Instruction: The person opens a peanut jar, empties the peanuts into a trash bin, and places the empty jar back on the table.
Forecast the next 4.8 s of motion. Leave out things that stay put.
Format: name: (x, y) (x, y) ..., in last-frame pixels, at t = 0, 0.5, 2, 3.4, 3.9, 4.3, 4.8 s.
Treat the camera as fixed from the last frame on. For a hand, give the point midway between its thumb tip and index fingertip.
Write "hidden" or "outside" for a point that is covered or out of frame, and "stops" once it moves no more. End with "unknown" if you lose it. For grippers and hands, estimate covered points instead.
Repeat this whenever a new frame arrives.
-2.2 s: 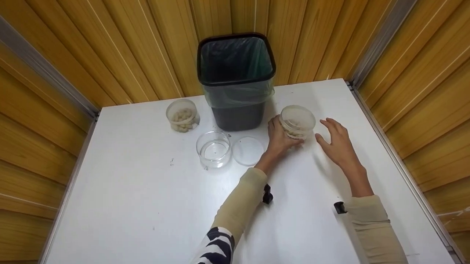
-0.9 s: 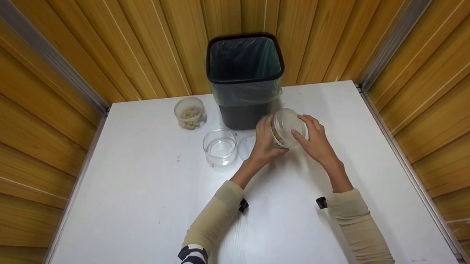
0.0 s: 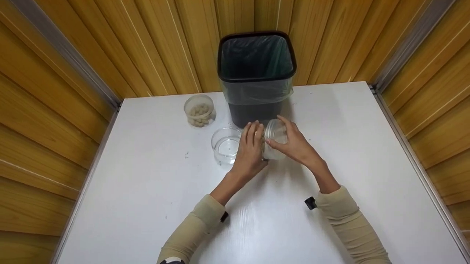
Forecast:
clear plastic peanut jar: (264, 140) (260, 138) (264, 134) (257, 123) (258, 130) (256, 126) (252, 127)
translucent round plastic lid: (276, 136) (275, 134) (277, 131) (273, 121) (272, 127) (288, 125) (318, 130)
left hand: (270, 146) (266, 142) (271, 134) (261, 127) (265, 130) (259, 130) (252, 131)
right hand: (277, 131) (274, 129) (275, 131) (273, 115) (269, 132) (283, 131) (319, 129)

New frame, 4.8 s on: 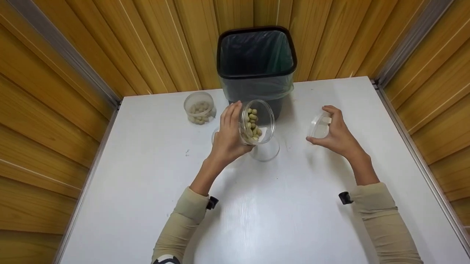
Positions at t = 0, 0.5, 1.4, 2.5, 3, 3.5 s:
clear plastic peanut jar: (253, 124) (255, 126) (252, 128) (239, 129) (223, 131) hidden
translucent round plastic lid: (319, 127) (326, 136) (330, 141) (330, 142) hidden hidden
left hand: (252, 128) (254, 130) (251, 132) (239, 133) (222, 134) unknown
right hand: (320, 126) (335, 132) (342, 145) (305, 73) (297, 66) unknown

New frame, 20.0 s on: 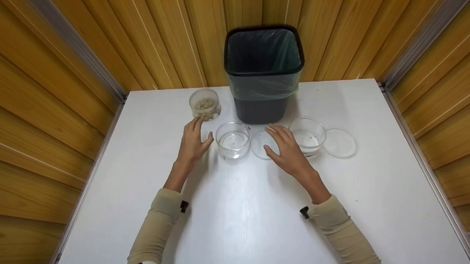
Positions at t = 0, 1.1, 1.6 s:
left hand: (212, 127) (202, 117) unknown
right hand: (270, 139) (243, 142) unknown

